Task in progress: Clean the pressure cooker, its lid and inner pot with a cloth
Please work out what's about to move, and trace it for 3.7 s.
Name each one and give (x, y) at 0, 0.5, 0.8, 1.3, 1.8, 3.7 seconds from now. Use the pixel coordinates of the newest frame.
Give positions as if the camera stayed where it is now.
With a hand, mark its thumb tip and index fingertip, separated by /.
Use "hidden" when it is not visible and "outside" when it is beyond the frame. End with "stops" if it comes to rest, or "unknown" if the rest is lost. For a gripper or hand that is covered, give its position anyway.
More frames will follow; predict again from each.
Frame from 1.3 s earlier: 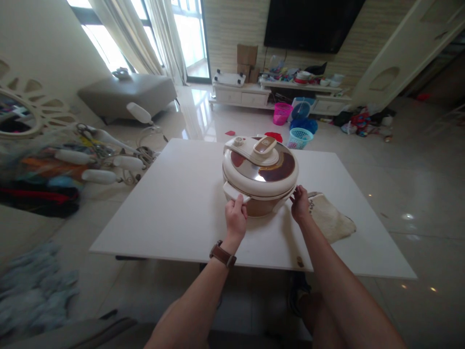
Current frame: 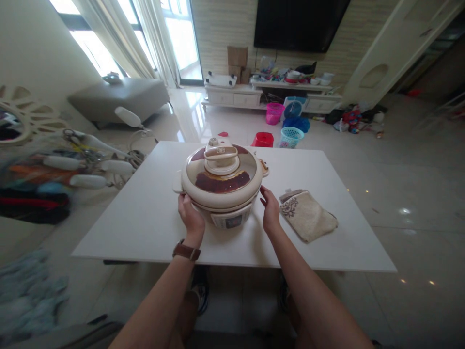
beige pressure cooker body: (224, 207) (225, 205) (228, 204) (232, 203) stops
round pressure cooker lid: (222, 172) (231, 169) stops
beige patterned cloth: (308, 215) (308, 215) (308, 215) (305, 215) (303, 209) (268, 209)
left hand: (186, 194)/(192, 196) (187, 194)/(194, 191) (192, 187)/(200, 182) (197, 179)/(207, 176) (195, 179)/(206, 176) (197, 185)/(202, 176)
right hand: (266, 192)/(261, 186) (286, 177)/(274, 172) (293, 183)/(281, 176) (326, 211)/(331, 211) (318, 205)/(317, 202) (268, 206)/(265, 206)

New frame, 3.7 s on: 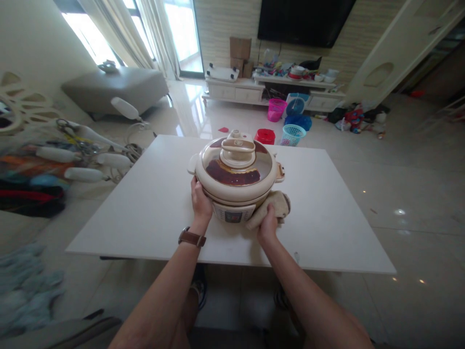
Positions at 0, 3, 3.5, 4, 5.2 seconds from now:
beige pressure cooker body: (235, 202) (240, 216) (225, 201) (223, 197) (223, 192)
beige patterned cloth: (270, 208) hidden (291, 235) stops
left hand: (198, 183)/(202, 173) (274, 278)/(272, 271) (232, 217)/(217, 198) (237, 224)/(220, 204) (248, 210)/(219, 194)

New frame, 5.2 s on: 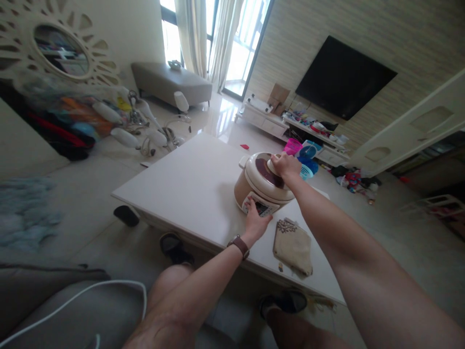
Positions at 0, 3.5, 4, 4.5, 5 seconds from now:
beige pressure cooker body: (260, 192) (277, 174) stops
round pressure cooker lid: (270, 175) (258, 215) (254, 219) stops
left hand: (273, 212)/(250, 194) (245, 201)/(242, 199) (245, 205)/(241, 201) stops
right hand: (272, 155)/(281, 159) (313, 252)/(313, 252) (300, 246)/(297, 241) (293, 265)/(294, 266) (291, 254)/(289, 256)

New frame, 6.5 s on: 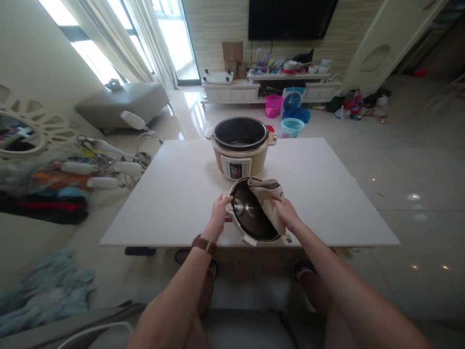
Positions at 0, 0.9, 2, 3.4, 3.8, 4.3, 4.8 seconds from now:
round pressure cooker lid: (256, 210) (263, 210) stops
beige patterned cloth: (268, 199) (290, 184) hidden (271, 205) (301, 178) (275, 191) (273, 194)
right hand: (272, 196)/(268, 195) (299, 177)/(292, 174) unknown

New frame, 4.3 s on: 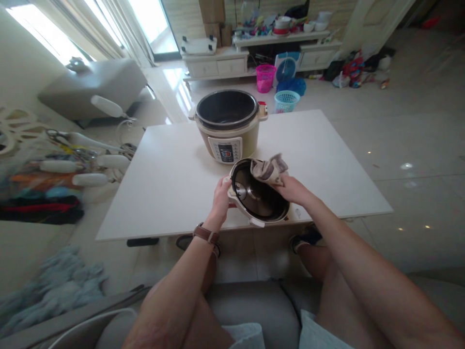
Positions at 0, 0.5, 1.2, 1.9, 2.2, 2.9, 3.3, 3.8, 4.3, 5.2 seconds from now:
beige patterned cloth: (269, 171) (268, 174) (274, 178) (267, 194) (287, 163) (254, 179) (253, 177) (271, 168) (286, 164) (293, 159)
left hand: (232, 179)/(234, 176) (232, 179)/(235, 176) (233, 180)/(234, 176) (232, 180)/(234, 178) (232, 179)/(234, 179) (232, 181)/(233, 178) (230, 180)/(233, 179) (229, 179)/(231, 180) stops
right hand: (272, 185)/(269, 179) (271, 188)/(268, 187) (277, 191)/(271, 186) (268, 190)/(261, 189) (286, 165)/(282, 161) (254, 188)/(250, 185) (254, 188)/(250, 185) (275, 170)/(272, 169) (291, 163)/(290, 160) (301, 158)/(298, 156)

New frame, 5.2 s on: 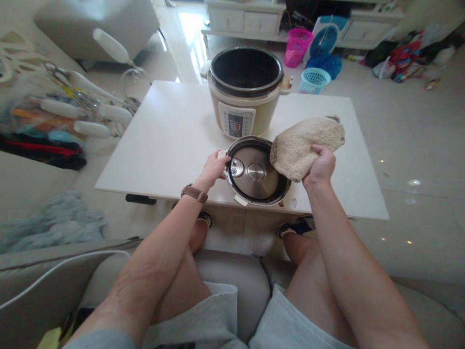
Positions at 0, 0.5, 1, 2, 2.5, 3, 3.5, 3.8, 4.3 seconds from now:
beige patterned cloth: (305, 145) (268, 151) (262, 159) (261, 156) (248, 165) (302, 147) (286, 142) (258, 153) (263, 158)
left hand: (230, 160)/(230, 156) (232, 160)/(231, 157) (232, 161)/(232, 156) (232, 154)/(233, 156) (222, 149)/(229, 157) (229, 153)/(231, 156) (231, 156)/(233, 156) (232, 156)/(233, 156) (231, 161)/(232, 157)
right hand: (315, 145)/(312, 143) (266, 167)/(263, 165) (255, 178)/(253, 167) (253, 168)/(252, 163) (252, 185)/(243, 183) (319, 151)/(315, 143) (281, 153)/(280, 146) (253, 172)/(248, 161) (270, 177)/(261, 168)

